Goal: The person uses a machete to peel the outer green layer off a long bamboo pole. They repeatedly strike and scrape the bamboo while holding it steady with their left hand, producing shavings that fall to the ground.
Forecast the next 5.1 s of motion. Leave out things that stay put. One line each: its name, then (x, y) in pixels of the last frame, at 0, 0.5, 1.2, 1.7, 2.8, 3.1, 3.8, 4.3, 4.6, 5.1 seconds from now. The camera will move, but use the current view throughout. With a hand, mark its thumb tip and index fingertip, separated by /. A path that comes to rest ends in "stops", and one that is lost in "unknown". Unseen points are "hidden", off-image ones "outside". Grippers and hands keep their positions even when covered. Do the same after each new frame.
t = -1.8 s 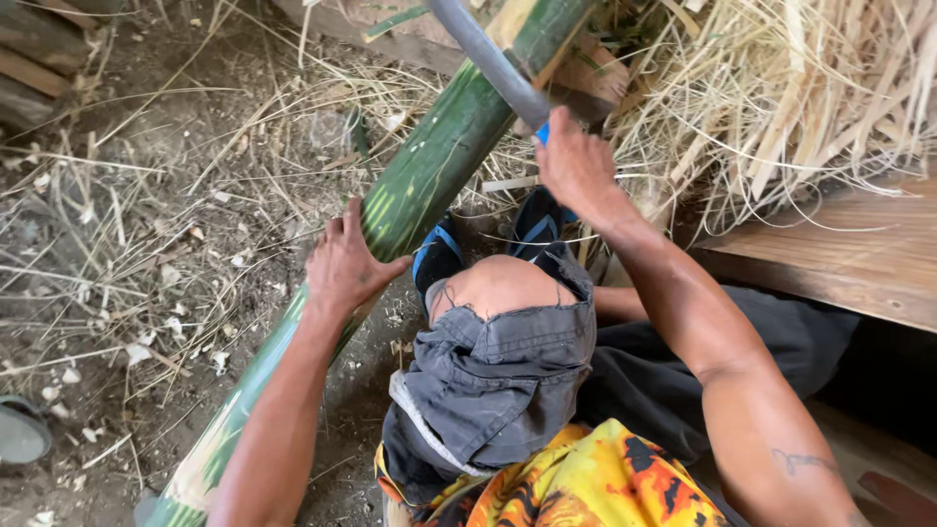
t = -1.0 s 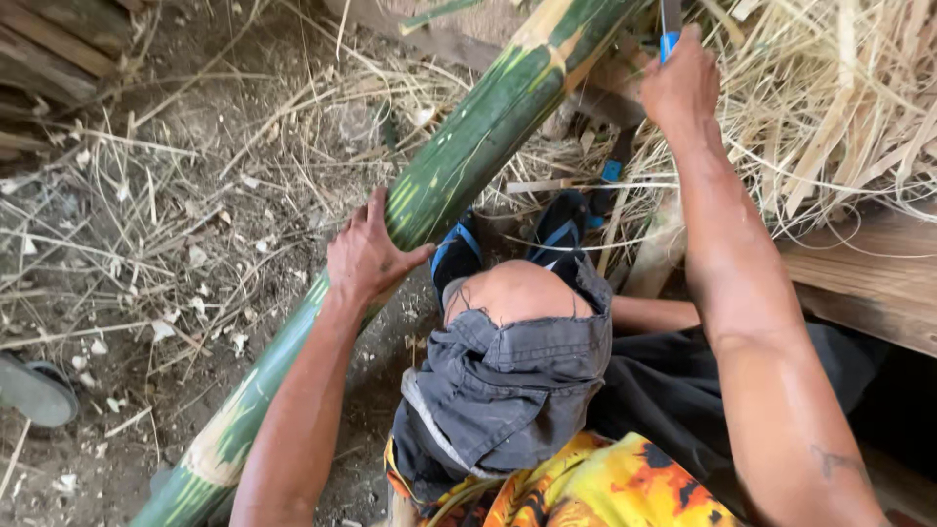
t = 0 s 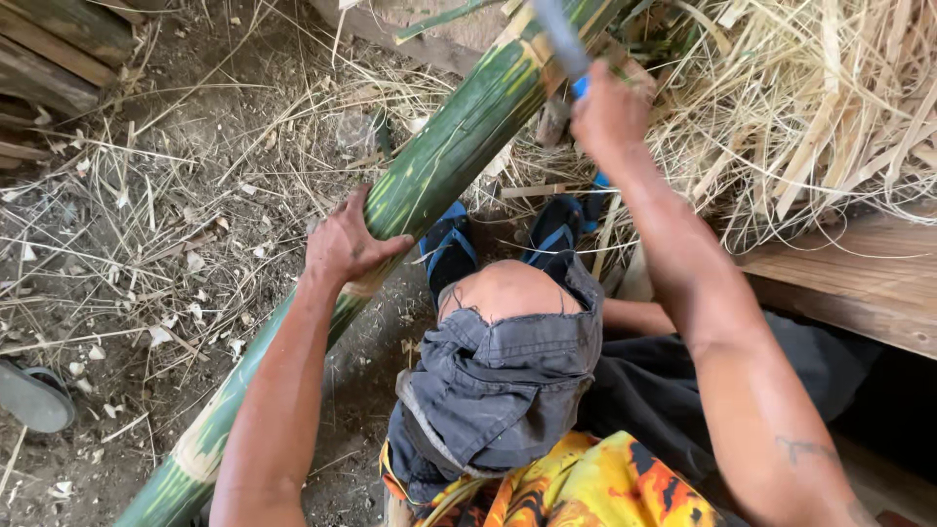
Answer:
green bamboo pole: (398, 206) (393, 207) (424, 223) (420, 226) (338, 188) (333, 223) (367, 296) (432, 220) (431, 216) (429, 212)
machete with blue handle: (564, 40) (492, 113) (549, 76) (563, 63) (566, 16) (566, 56) (533, 93) (483, 170) (471, 166) (529, 124)
left hand: (410, 242)/(362, 181) (401, 246)/(355, 184) (435, 268)/(379, 206) (436, 267)/(380, 204) (474, 109)/(427, 26) (468, 149)/(428, 80) (420, 263)/(392, 196) (445, 257)/(400, 193) (442, 252)/(396, 191) (442, 248)/(396, 185)
right hand: (587, 103)/(595, 82) (561, 148)/(566, 132) (581, 129)/(584, 116) (602, 115)/(607, 101) (580, 95)/(599, 74) (594, 138)/(610, 118) (561, 175)/(583, 146) (570, 167)/(587, 173) (542, 202)/(550, 177) (604, 154)/(607, 159)

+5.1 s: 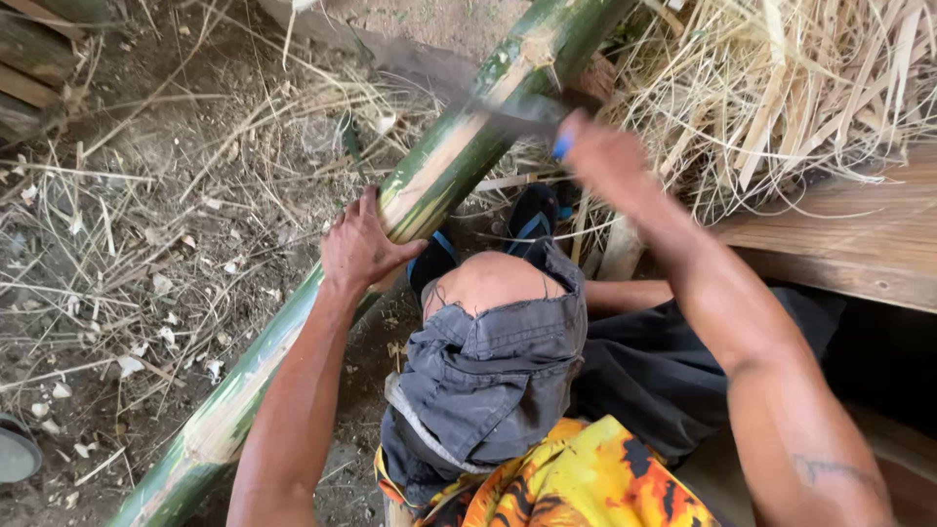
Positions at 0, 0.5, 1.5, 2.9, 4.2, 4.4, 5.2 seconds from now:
machete with blue handle: (501, 119) (506, 113) (481, 130) (490, 122) (455, 126) (576, 38) (443, 165)
left hand: (423, 247)/(371, 187) (432, 252)/(375, 186) (431, 247)/(371, 183) (424, 242)/(363, 178) (419, 233)/(362, 176) (416, 236)/(360, 178) (416, 229)/(358, 170)
right hand: (577, 144)/(580, 148) (561, 141)/(566, 130) (552, 164)/(557, 151) (566, 147)/(572, 132) (533, 152)/(532, 142) (595, 83)/(598, 88) (536, 151)/(536, 146)

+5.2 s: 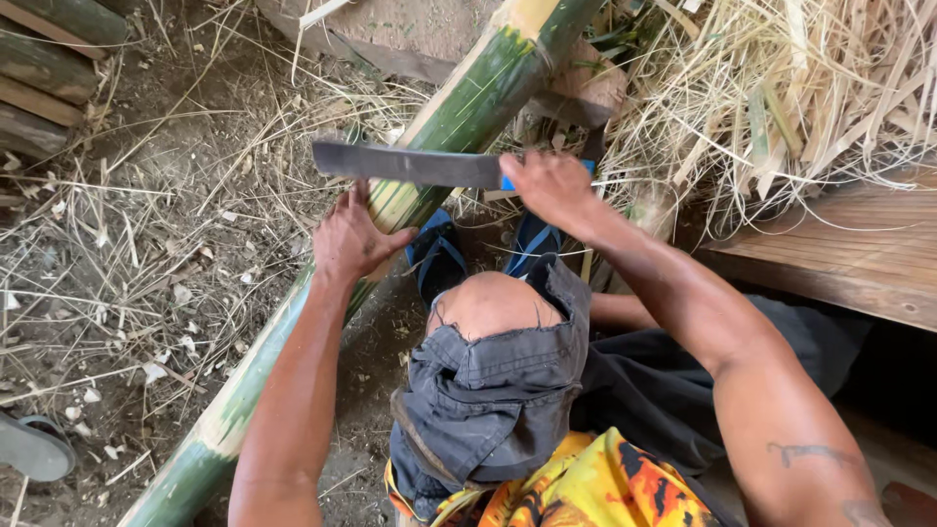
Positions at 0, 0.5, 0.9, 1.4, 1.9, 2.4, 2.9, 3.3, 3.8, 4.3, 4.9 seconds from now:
green bamboo pole: (395, 209) (404, 215) (415, 218) (417, 224) (411, 214) (409, 208) (403, 210) (401, 210) (396, 210) (395, 215) (405, 229)
machete with blue handle: (442, 168) (579, 48) (458, 133) (450, 180) (454, 149) (483, 127) (445, 159) (450, 161) (476, 94) (442, 175) (682, 47)
left hand: (416, 233)/(357, 175) (420, 246)/(378, 189) (434, 255)/(375, 190) (433, 253)/(375, 191) (428, 253)/(373, 190) (426, 251)/(368, 184) (420, 247)/(366, 184) (418, 246)/(363, 183) (414, 244)/(362, 183) (413, 244)/(363, 179) (414, 259)/(379, 197)
right hand: (536, 151)/(536, 146) (600, 116)/(618, 90) (532, 173)/(533, 159) (549, 173)/(545, 165) (542, 163)/(543, 152) (581, 141)/(576, 132) (540, 162)/(539, 153) (539, 163)/(542, 165) (546, 156)/(547, 143) (534, 165)/(539, 161) (671, 108)/(686, 85)

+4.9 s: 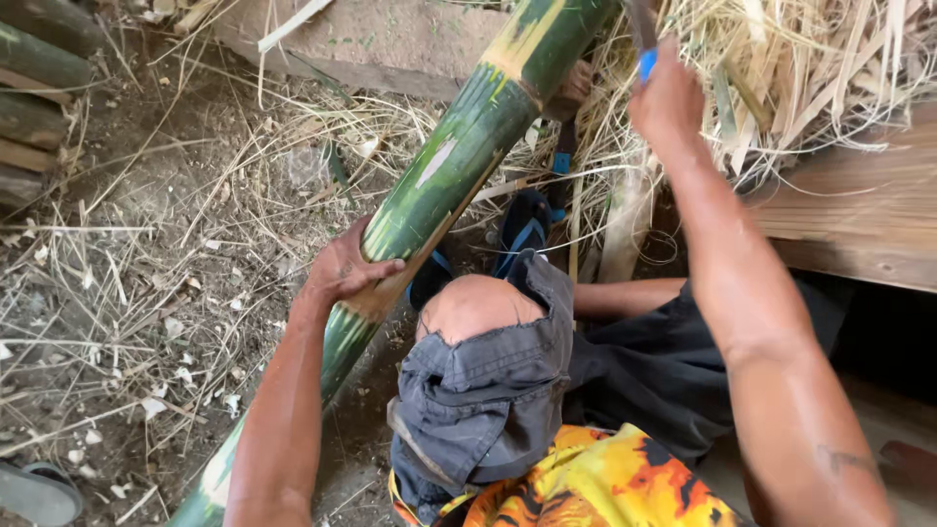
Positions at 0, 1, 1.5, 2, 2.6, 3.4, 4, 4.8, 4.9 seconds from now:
green bamboo pole: (392, 237) (405, 222) (402, 234) (394, 226) (393, 220) (386, 228) (387, 225) (397, 232) (405, 229)
machete with blue handle: (643, 26) (471, 125) (421, 196) (547, 55) (504, 76) (422, 191) (615, 24) (451, 146) (525, 69)
left hand: (403, 266)/(364, 210) (422, 265)/(361, 210) (417, 262)/(357, 202) (416, 261)/(355, 202) (410, 254)/(354, 197) (403, 256)/(352, 205) (405, 259)/(356, 203) (421, 269)/(353, 211) (423, 270)/(355, 211)
right hand: (640, 88)/(651, 63) (551, 133)/(551, 141) (518, 182)/(512, 162) (571, 111)/(579, 98) (538, 134)/(537, 121) (517, 170)/(511, 157) (606, 81)/(619, 60) (529, 162)/(529, 144) (555, 128)/(558, 112)

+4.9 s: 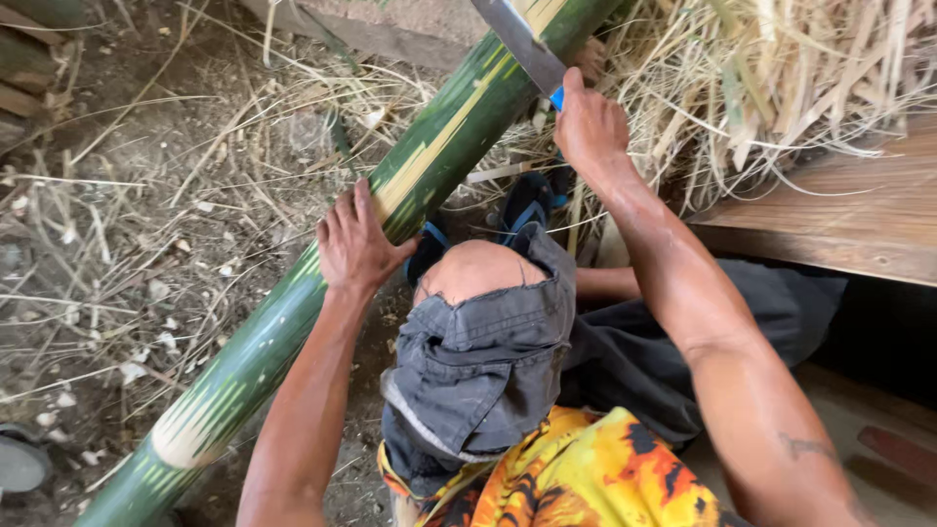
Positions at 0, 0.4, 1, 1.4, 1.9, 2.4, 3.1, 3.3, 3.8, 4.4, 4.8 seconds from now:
green bamboo pole: (398, 205) (390, 210) (385, 209) (387, 205) (375, 201) (378, 196) (370, 191) (376, 194) (387, 203) stops
machete with blue handle: (530, 53) (592, 31) (475, 89) (633, 25) (505, 55) (608, 11) (437, 132) (599, 1) (420, 145) (580, 37) (413, 172)
left hand: (414, 247)/(348, 182) (410, 247)/(347, 181) (406, 243)/(344, 175) (407, 243)/(347, 176) (398, 233)/(342, 170) (397, 232)/(339, 169) (385, 223)/(339, 156) (391, 227)/(347, 163) (408, 243)/(349, 179) (406, 239)/(350, 175) (399, 235)/(349, 173)
right hand: (555, 115)/(559, 98) (586, 82)/(585, 80) (532, 151)/(532, 142) (613, 88)/(631, 70) (534, 118)/(537, 105) (600, 70)/(614, 50) (524, 121)/(525, 109) (596, 68)/(613, 43) (510, 173)/(506, 151) (596, 94)/(600, 79) (514, 166)/(511, 148)

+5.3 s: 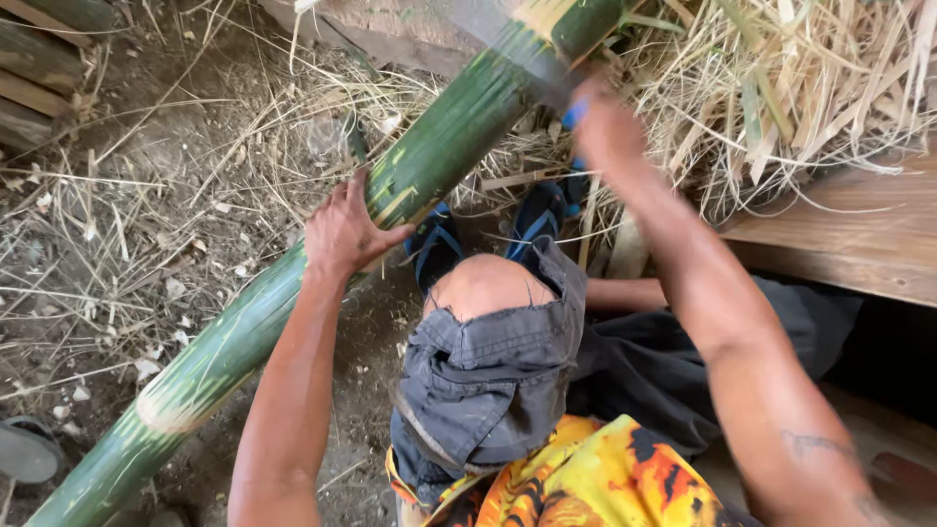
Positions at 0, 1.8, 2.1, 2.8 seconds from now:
green bamboo pole: (392, 199) (385, 194) (379, 195) (375, 183)
machete with blue handle: (530, 59) (507, 55) (601, 31) (451, 92)
left hand: (413, 236)/(363, 175) (406, 220)/(350, 159) (401, 224)/(343, 165) (398, 212)/(344, 165)
right hand: (585, 125)/(591, 105) (543, 116)/(546, 93) (601, 68)/(615, 39) (525, 141)/(523, 135)

